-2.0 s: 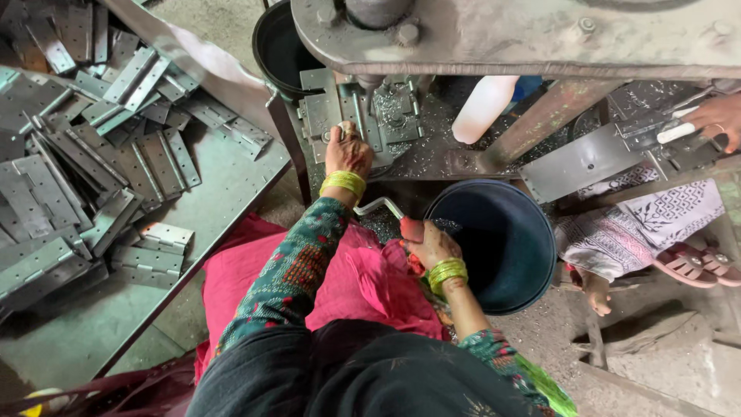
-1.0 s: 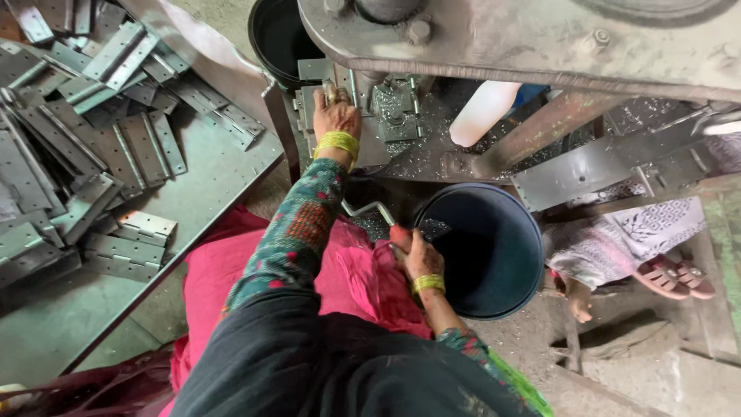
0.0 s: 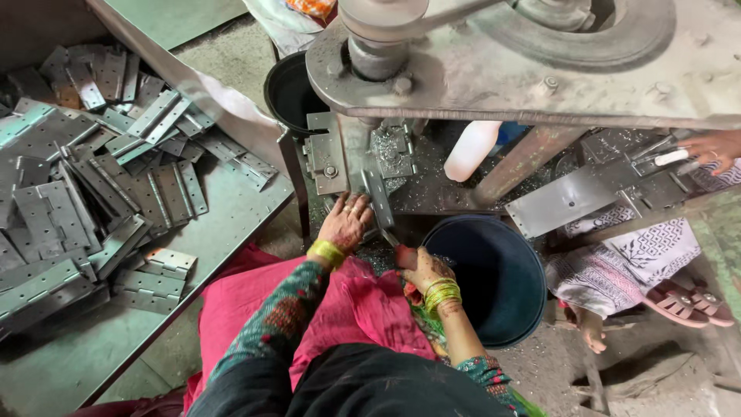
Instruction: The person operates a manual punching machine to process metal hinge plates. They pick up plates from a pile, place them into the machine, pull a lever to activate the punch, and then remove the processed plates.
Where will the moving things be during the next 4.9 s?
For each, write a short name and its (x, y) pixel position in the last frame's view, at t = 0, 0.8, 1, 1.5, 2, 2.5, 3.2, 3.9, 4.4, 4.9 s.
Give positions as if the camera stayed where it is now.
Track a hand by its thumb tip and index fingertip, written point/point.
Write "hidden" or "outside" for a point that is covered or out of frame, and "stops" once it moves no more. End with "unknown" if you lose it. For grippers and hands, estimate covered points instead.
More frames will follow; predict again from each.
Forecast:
bent metal lever with red grip: (393, 241) (398, 241) (394, 254) (395, 253) (395, 252) (393, 253) (398, 244) (408, 235) (409, 240) (397, 240)
perforated steel hinge: (370, 199) (364, 171) (363, 168) (359, 155) (357, 147) (358, 141) (354, 130) stops
perforated steel hinge: (157, 199) (157, 199) (157, 199) (157, 199) (157, 199) (157, 199) (157, 199) (201, 207) (228, 212) (227, 219)
left hand: (364, 216)/(372, 198) (371, 186)/(366, 189) (362, 182)/(362, 180) (368, 182)/(363, 184) (365, 178)/(364, 181) (358, 169)/(357, 169) (352, 151)/(347, 146) (217, 209)/(203, 176) (237, 220)/(218, 195) (237, 223)/(218, 207)
right hand: (399, 273)/(416, 254) (409, 269)/(418, 263) (399, 276)/(413, 263) (401, 275)/(416, 263) (398, 279)/(416, 265) (397, 274)/(413, 257) (401, 275)/(419, 265) (418, 265)/(440, 252) (417, 271)/(436, 257) (403, 269)/(422, 258)

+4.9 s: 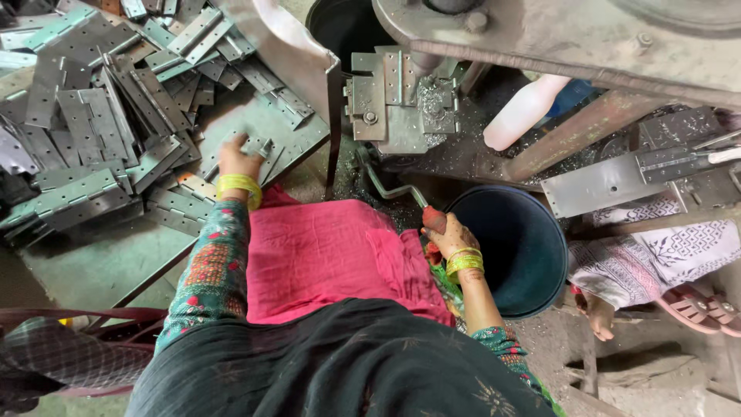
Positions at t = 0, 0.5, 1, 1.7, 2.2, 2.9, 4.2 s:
perforated steel hinge: (257, 155) (261, 163) (380, 148) (399, 127) (398, 115) (399, 98) (397, 84)
left hand: (265, 161)/(248, 142) (256, 167)/(252, 155) (359, 145)/(368, 118) (403, 157)/(396, 135) (394, 135)/(390, 138) (395, 119)/(393, 115) (392, 109)/(390, 93)

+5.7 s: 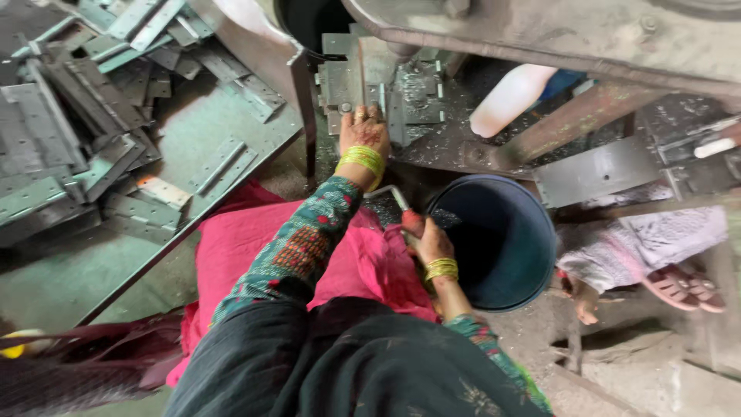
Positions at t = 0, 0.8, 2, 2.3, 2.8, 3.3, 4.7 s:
perforated steel hinge: (381, 112) (378, 92) (377, 60) stops
perforated steel hinge: (220, 169) (220, 169) (220, 169) (220, 169) (225, 166) (351, 139) (384, 113)
left hand: (381, 136)/(379, 122) (384, 121)/(379, 125) (371, 79)/(366, 58) (365, 114)/(368, 101) (233, 171)/(208, 128) (341, 150)/(344, 131) (381, 131)/(377, 117)

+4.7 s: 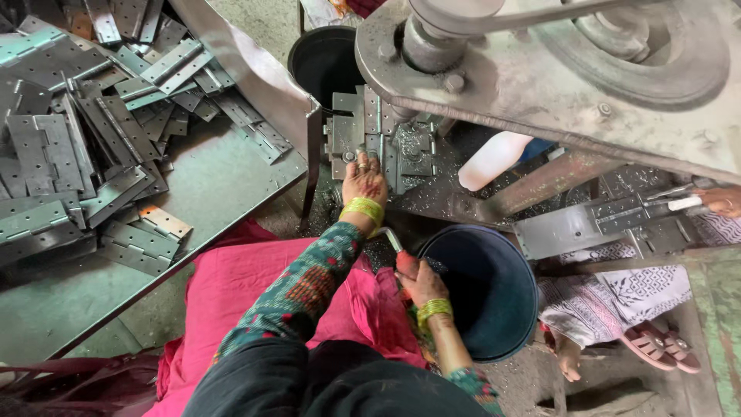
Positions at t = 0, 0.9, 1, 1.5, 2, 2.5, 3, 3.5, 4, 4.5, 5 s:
perforated steel hinge: (381, 163) (380, 134) (376, 125) (378, 128) (418, 158) (416, 233) (424, 229) (396, 241) (375, 207) (378, 175) (376, 165)
left hand: (376, 179)/(373, 166) (378, 158)/(377, 151) (376, 147)/(372, 139) (370, 160)/(371, 146) (400, 181)/(413, 166) (382, 259)/(398, 253) (383, 269)/(399, 263) (360, 264)/(375, 256) (354, 204)/(354, 195) (380, 219)/(386, 201) (368, 192)/(368, 187)
right hand: (399, 269)/(417, 261) (399, 276)/(417, 264) (402, 276)/(420, 265) (402, 268)/(422, 256) (403, 250)/(420, 237) (463, 258)/(428, 225) (461, 272)/(445, 228) (424, 258)/(415, 236) (425, 254)/(423, 248) (402, 278)/(416, 266) (402, 279)/(420, 262)

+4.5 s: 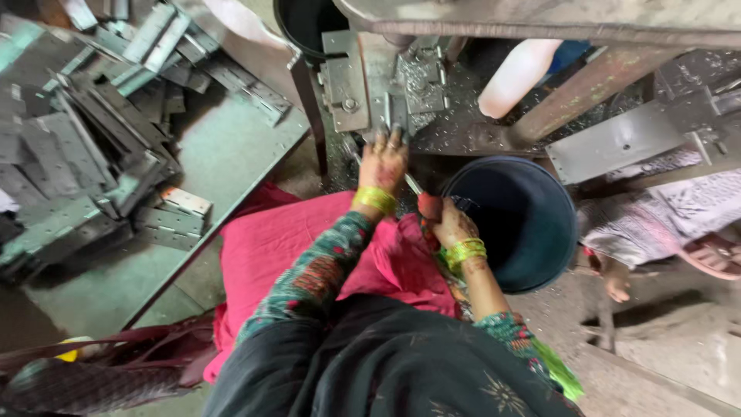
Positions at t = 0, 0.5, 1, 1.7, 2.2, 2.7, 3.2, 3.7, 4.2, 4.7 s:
perforated steel hinge: (388, 118) (385, 105) (379, 89) (380, 70) (380, 70) (376, 55) stops
perforated steel hinge: (265, 103) (265, 103) (265, 103) (265, 103) (265, 103) (265, 103) (265, 103) (253, 147) (256, 157) (392, 129)
left hand: (398, 165)/(401, 145) (381, 138)/(381, 132) (384, 122)/(378, 126) (382, 100)/(379, 97) (384, 95)/(382, 87) (377, 75)/(373, 71) (300, 146)/(294, 128) (263, 150)/(252, 132) (255, 153)/(264, 141) (396, 159)/(395, 132)

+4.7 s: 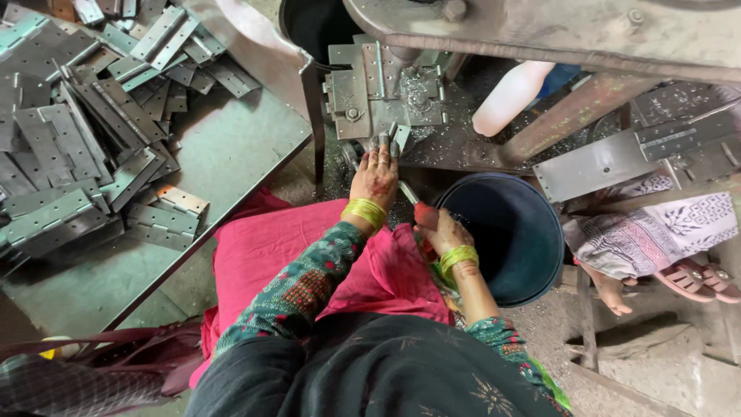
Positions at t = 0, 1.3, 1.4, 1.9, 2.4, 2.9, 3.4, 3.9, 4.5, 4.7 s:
perforated steel hinge: (390, 141) (384, 118) (386, 115) (387, 117) (384, 103) (384, 88) (380, 70) (389, 131) (391, 135) (390, 117)
left hand: (392, 172)/(392, 145) (385, 140)/(381, 115) (387, 137)/(386, 117) (389, 138)/(383, 119) (386, 126)/(377, 112) (384, 119)/(380, 112) (382, 90)/(376, 89) (380, 153)/(385, 132) (389, 159)/(381, 135) (394, 156)/(386, 139)

